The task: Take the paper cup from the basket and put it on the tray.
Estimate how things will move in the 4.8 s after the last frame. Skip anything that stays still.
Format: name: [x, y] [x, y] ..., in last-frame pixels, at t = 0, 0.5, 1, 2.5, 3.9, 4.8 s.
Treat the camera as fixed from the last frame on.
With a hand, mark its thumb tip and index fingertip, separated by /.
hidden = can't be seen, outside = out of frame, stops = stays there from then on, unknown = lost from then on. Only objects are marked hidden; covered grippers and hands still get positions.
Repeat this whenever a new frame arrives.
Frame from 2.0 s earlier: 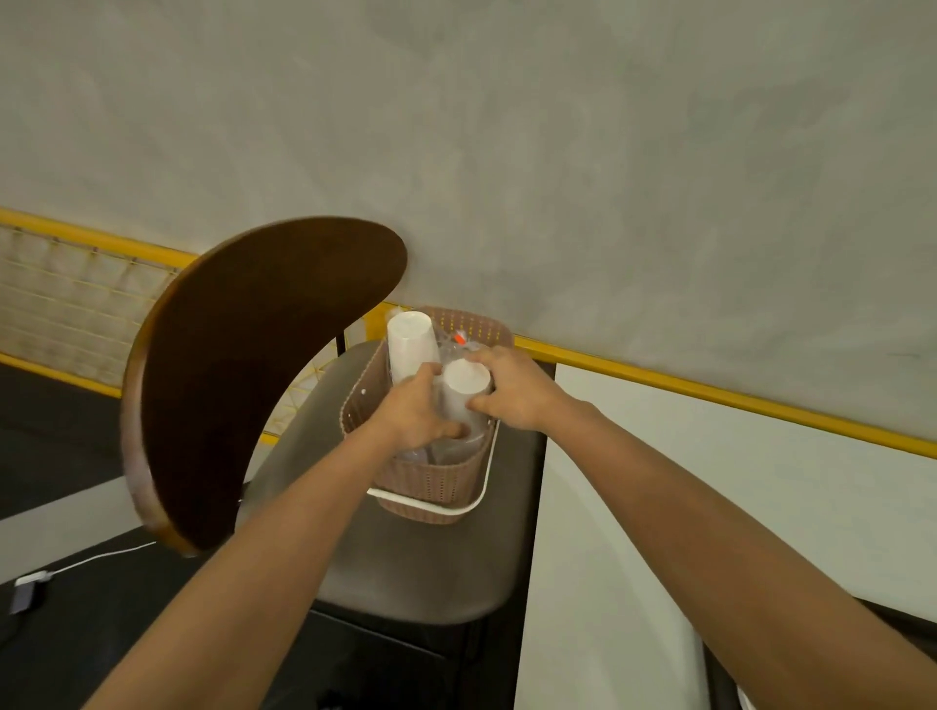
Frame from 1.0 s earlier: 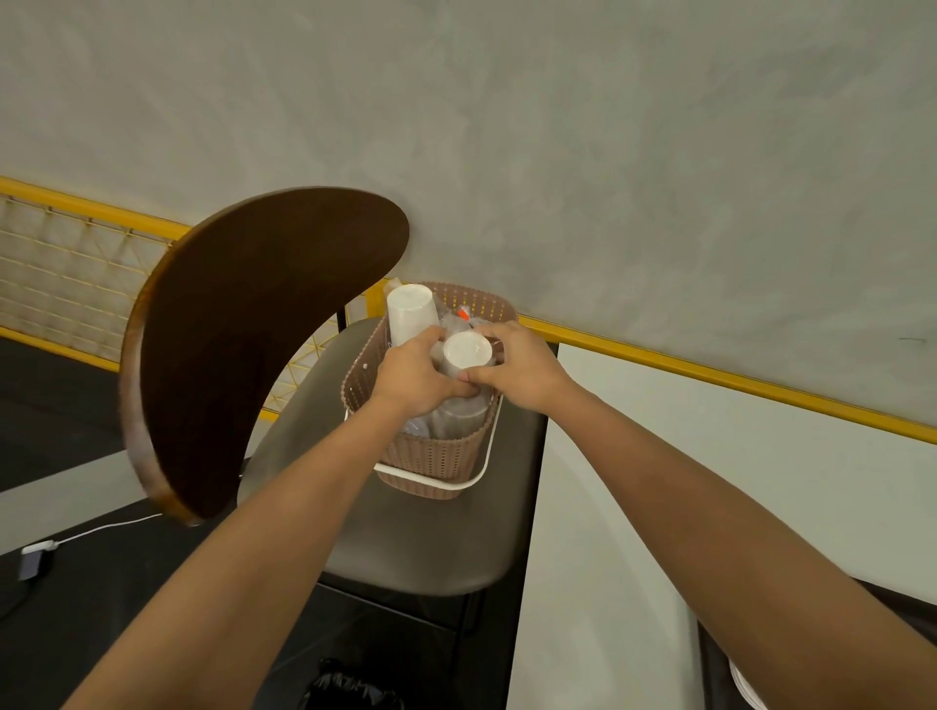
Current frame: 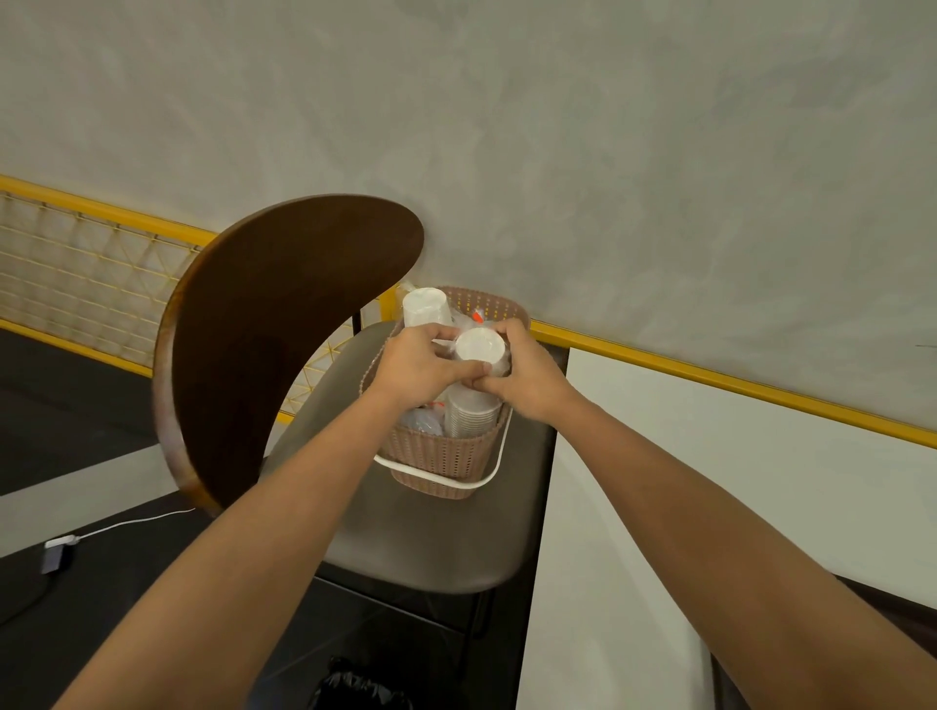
plastic-wrapped stack of white paper cups: [476, 381] [472, 383] [475, 369] [663, 480] outside outside
left hand: [488, 365]/[455, 332] [466, 347]/[459, 334] [459, 301]/[455, 306] [703, 388]/[677, 364] outside outside
right hand: [459, 382]/[482, 331] [452, 372]/[473, 317] [448, 346]/[468, 288] [651, 446]/[709, 363] outside outside

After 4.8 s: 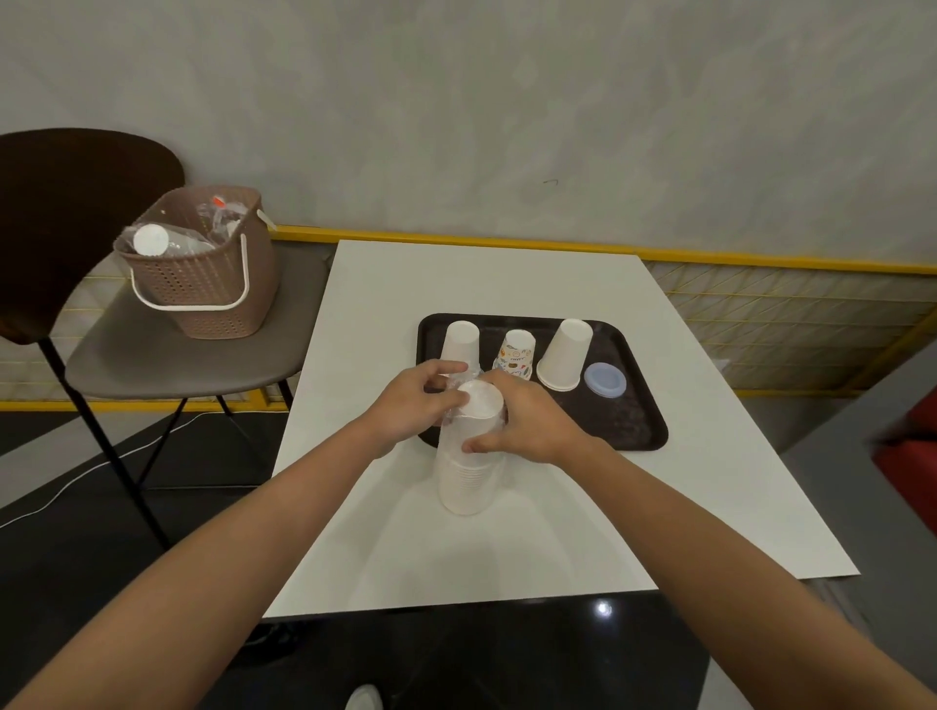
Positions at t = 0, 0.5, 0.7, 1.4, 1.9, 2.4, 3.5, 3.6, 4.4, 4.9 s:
plastic-wrapped stack of tall white paper cups: [168, 243] [168, 243] [168, 243] [168, 243] [168, 243] [193, 246] [158, 205] [154, 200] [189, 166] [201, 159]
left hand: [466, 393]/[470, 364] [453, 375]/[436, 351] [419, 352]/[409, 340] [195, 232]/[184, 219] [170, 238]/[155, 196] [182, 259]/[177, 226] [170, 195]/[144, 149] [167, 188]/[143, 145] [187, 247]/[196, 241] [209, 298]/[225, 287]
right hand: [460, 445]/[466, 384] [455, 432]/[467, 360] [448, 370]/[452, 346] [234, 246]/[243, 221] [189, 213]/[199, 192] [193, 220]/[197, 202] [145, 219]/[156, 180] [142, 213]/[154, 177] [173, 165]/[202, 135] [189, 158]/[220, 129]

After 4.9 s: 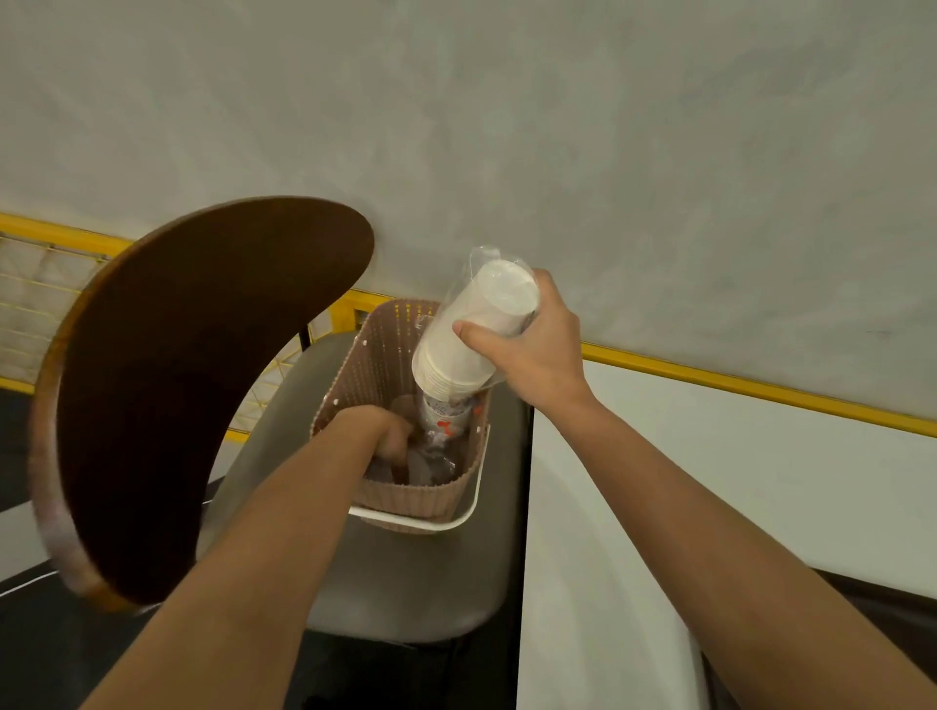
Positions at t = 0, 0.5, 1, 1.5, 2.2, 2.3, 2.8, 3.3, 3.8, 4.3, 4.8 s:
plastic-wrapped stack of tall white paper cups: [473, 331] [469, 337] [468, 338] [487, 314] [810, 450] [925, 558] outside outside outside outside outside
bag of translucent cup lids: [422, 467] [424, 466] [430, 457] [415, 445] [569, 649] outside outside hidden hidden hidden outside
left hand: [400, 479]/[411, 439] [414, 489]/[392, 468] [432, 479]/[420, 428] [432, 416]/[405, 379] [510, 486]/[460, 447] [553, 544]/[476, 484] outside outside outside outside outside
right hand: [455, 326]/[502, 273] [449, 335]/[497, 281] [446, 335]/[496, 280] [466, 298]/[530, 254] [763, 413]/[858, 321] [870, 515]/outside outside outside outside outside outside

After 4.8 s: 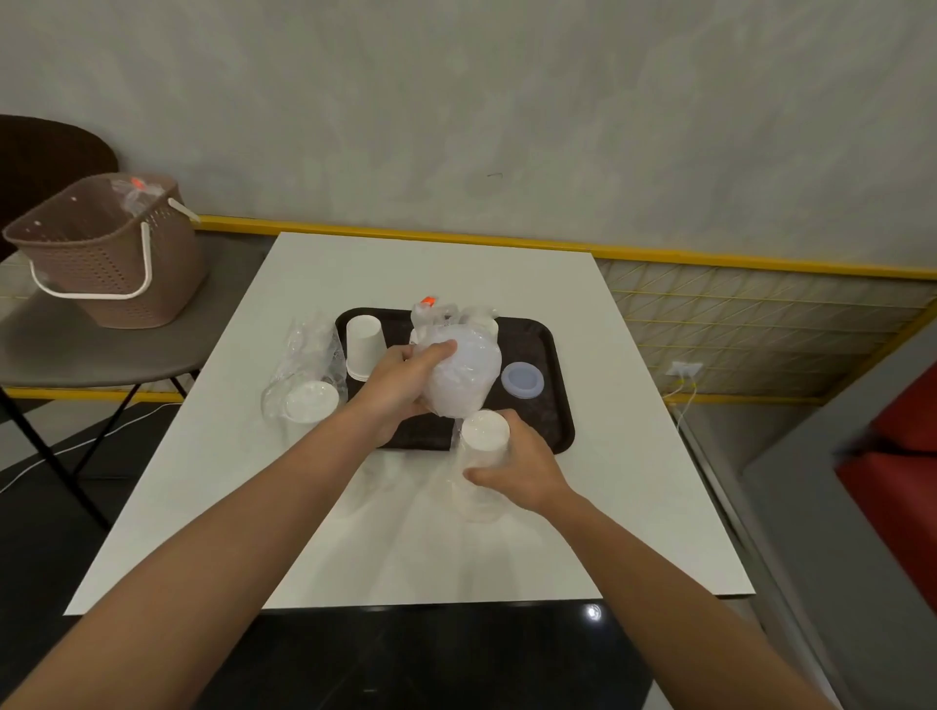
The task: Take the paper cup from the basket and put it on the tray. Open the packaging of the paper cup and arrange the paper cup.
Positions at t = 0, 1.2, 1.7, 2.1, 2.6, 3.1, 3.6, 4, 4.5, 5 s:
bag of translucent cup lids: [460, 367] [550, 366] [561, 469] [557, 482] stops
bag of patterned paper cups: [139, 196] [139, 196] [139, 196] [139, 196] [139, 196] [139, 196] [139, 196] [139, 196] [139, 196] [164, 235]
left hand: [452, 342]/[441, 353] [511, 325]/[487, 326] [508, 456]/[493, 396] [510, 453]/[503, 411] [511, 448]/[497, 405] [494, 378]/[481, 349] [363, 278]/[353, 254] [134, 205]/[116, 185] [90, 192]/[69, 175] [152, 229]/[167, 192]
right hand: [462, 473]/[482, 419] [564, 358]/[571, 346] [564, 456]/[577, 446] [561, 465]/[571, 473] [555, 443]/[587, 430] [532, 363]/[541, 358] [396, 271]/[404, 272] [176, 203]/[201, 194] [114, 171]/[137, 161] [137, 177]/[152, 167]

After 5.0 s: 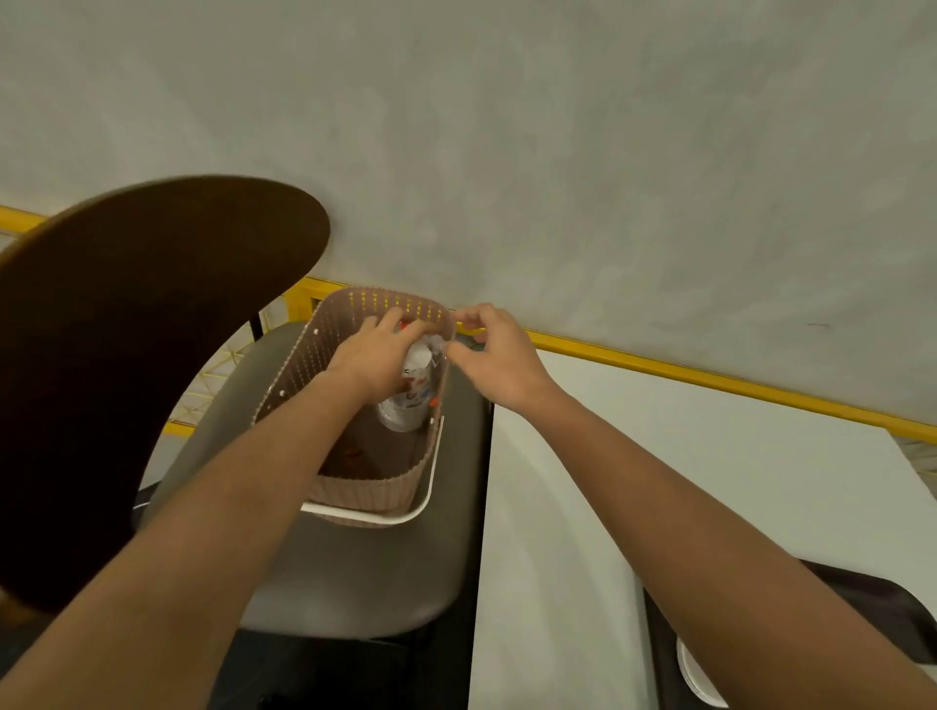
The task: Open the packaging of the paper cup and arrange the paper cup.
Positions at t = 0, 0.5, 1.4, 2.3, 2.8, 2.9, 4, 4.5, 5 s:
bag of patterned paper cups: [411, 384] [406, 388] [460, 362] outside outside outside outside outside outside
left hand: [402, 379]/[429, 323] [399, 374]/[418, 336] [472, 327]/[473, 274] outside outside outside outside outside outside
right hand: [440, 341]/[451, 315] [444, 360]/[453, 339] [411, 413]/[458, 308] outside outside outside outside outside outside

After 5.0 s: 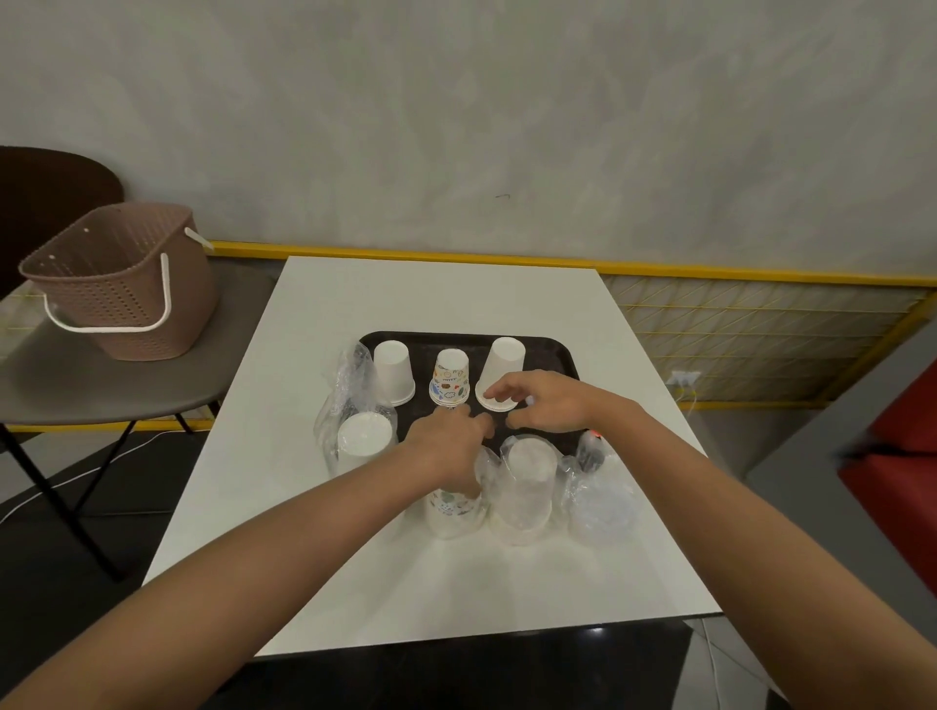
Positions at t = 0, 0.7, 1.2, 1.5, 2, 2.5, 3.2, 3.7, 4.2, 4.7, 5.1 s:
plastic-wrapped stack of white paper cups: [365, 445] [365, 445] [365, 445] [365, 445] [363, 479] [360, 480] [368, 473] [371, 456] [377, 460] [364, 458] [367, 460]
left hand: [479, 488]/[488, 425] [466, 391]/[459, 356] [394, 360]/[381, 309] [364, 407]/[337, 354] [351, 421]/[344, 407] [345, 413]/[321, 418] [385, 484]/[358, 399] [402, 490]/[357, 426] [373, 497]/[371, 471] [378, 493]/[351, 417] [379, 502]/[358, 439]
right hand: [506, 421]/[484, 394] [488, 373]/[484, 357] [399, 416]/[400, 367] [359, 460]/[364, 388] [354, 461]/[356, 406] [342, 452]/[344, 371] [367, 478]/[367, 389] [330, 474]/[372, 408] [343, 507]/[386, 447] [309, 516]/[366, 459] [354, 532]/[374, 436]

